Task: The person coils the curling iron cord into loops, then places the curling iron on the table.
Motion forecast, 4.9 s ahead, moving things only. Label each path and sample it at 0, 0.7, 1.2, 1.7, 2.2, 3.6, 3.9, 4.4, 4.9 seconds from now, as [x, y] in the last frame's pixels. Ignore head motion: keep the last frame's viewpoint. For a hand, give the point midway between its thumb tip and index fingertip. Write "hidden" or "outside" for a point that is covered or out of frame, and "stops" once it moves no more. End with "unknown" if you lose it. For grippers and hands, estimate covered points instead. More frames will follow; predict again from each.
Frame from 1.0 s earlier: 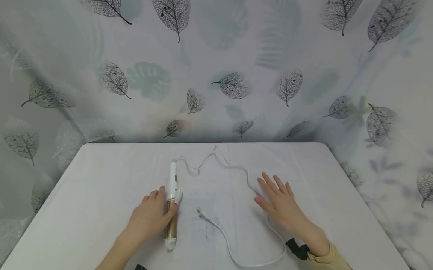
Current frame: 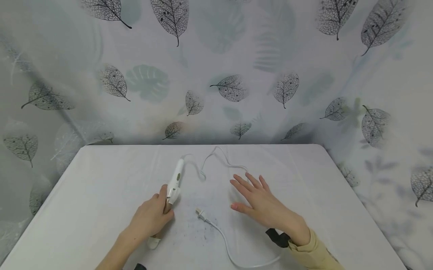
white and gold curling iron with cord: [170, 199] [177, 192] [183, 190] [186, 190] [187, 187] [191, 204] [192, 203] [192, 197] [188, 185]
left hand: [171, 199] [177, 190] [183, 190] [189, 194] [189, 190] [196, 207] [196, 207] [195, 199] [190, 193]
right hand: [233, 193] [230, 189] [234, 180] [229, 182] [231, 182] [233, 195] [231, 189] [233, 172] [229, 173]

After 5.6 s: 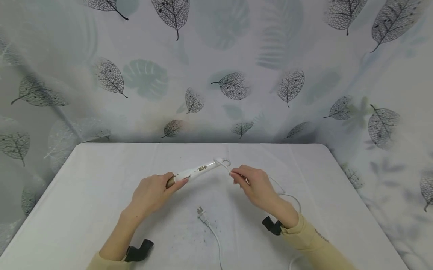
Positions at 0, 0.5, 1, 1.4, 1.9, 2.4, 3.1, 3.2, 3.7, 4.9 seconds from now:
white and gold curling iron with cord: [181, 178] [178, 175] [183, 178] [190, 188] [195, 197] [196, 199] [193, 191] [192, 190] [186, 185] [182, 178]
left hand: [179, 187] [176, 184] [181, 187] [189, 198] [193, 205] [195, 207] [193, 201] [194, 199] [189, 194] [184, 188]
right hand: [232, 178] [235, 184] [239, 183] [245, 181] [246, 173] [246, 172] [239, 178] [237, 179] [235, 178] [228, 188]

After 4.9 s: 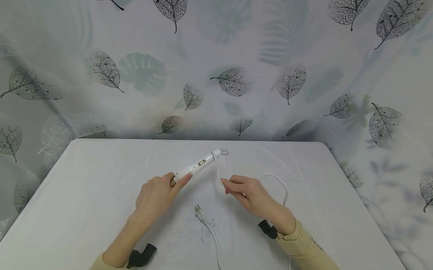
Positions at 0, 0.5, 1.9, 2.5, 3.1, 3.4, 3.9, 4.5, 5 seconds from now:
white and gold curling iron with cord: [180, 176] [183, 176] [195, 202] [197, 204] [201, 206] [200, 203] [193, 196] [187, 187] [185, 181]
left hand: [182, 186] [183, 187] [192, 211] [194, 214] [201, 216] [201, 214] [193, 206] [187, 197] [184, 191]
right hand: [226, 187] [234, 182] [248, 173] [249, 170] [245, 174] [240, 177] [237, 179] [237, 179] [238, 176]

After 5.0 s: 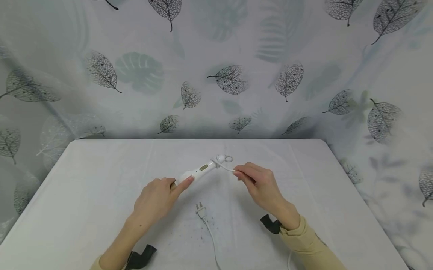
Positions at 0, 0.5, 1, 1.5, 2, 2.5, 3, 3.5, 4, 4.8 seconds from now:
white and gold curling iron with cord: [183, 180] [182, 177] [179, 175] [183, 177] [191, 186] [195, 192] [198, 197] [198, 201] [198, 202] [197, 206]
left hand: [182, 190] [181, 187] [181, 185] [184, 187] [192, 195] [194, 201] [198, 207] [201, 210] [201, 211] [196, 215]

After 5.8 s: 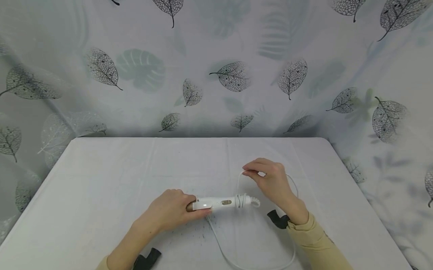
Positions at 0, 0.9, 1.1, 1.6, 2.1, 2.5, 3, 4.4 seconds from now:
white and gold curling iron with cord: [201, 205] [199, 201] [197, 198] [190, 188] [189, 184] [184, 177] stops
left hand: [198, 215] [199, 210] [197, 207] [193, 198] [191, 194] [184, 189] stops
right hand: [246, 172] [240, 178] [237, 183] [236, 184] [235, 183] [234, 180] [241, 173] [242, 172]

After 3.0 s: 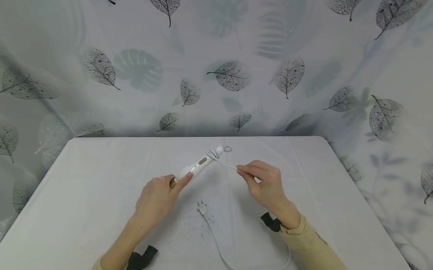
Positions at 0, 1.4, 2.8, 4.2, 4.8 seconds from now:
white and gold curling iron with cord: [182, 176] [181, 174] [199, 200] [202, 209] [203, 210]
left hand: [182, 187] [183, 185] [201, 209] [201, 218] [201, 220]

